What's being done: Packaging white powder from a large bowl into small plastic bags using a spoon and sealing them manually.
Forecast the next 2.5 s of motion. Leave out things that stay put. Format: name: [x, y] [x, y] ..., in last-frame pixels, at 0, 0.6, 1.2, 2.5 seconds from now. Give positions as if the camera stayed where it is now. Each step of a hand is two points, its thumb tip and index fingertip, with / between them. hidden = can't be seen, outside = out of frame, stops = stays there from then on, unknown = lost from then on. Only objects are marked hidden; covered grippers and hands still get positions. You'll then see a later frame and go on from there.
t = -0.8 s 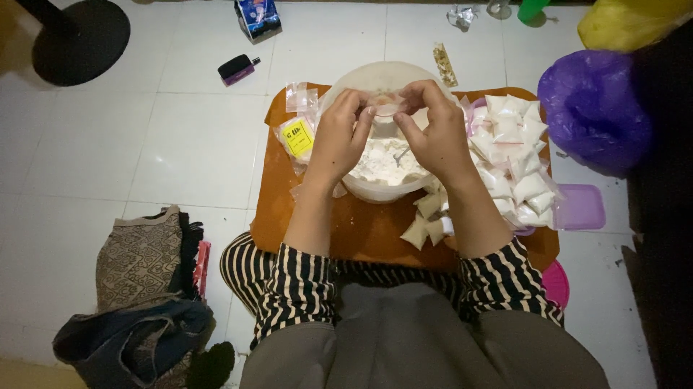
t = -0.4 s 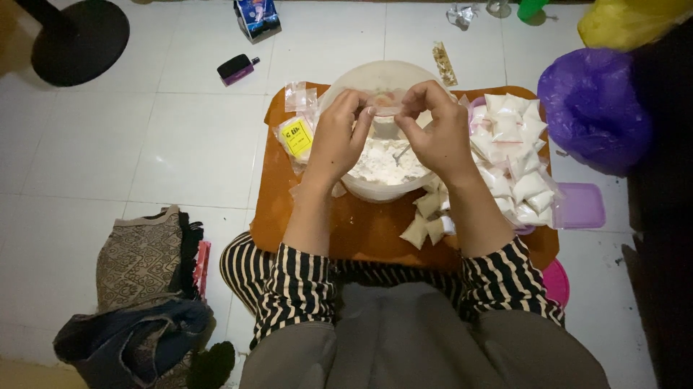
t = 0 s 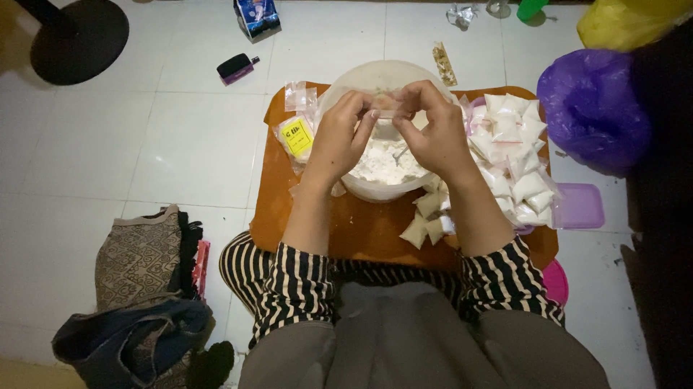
left hand: [375, 110]/[378, 112] [379, 125]/[378, 109] [378, 125]/[369, 112] [392, 129]/[380, 100]
right hand: [397, 117]/[398, 102] [388, 124]/[391, 103] [396, 123]/[393, 106] [408, 110]/[415, 97]

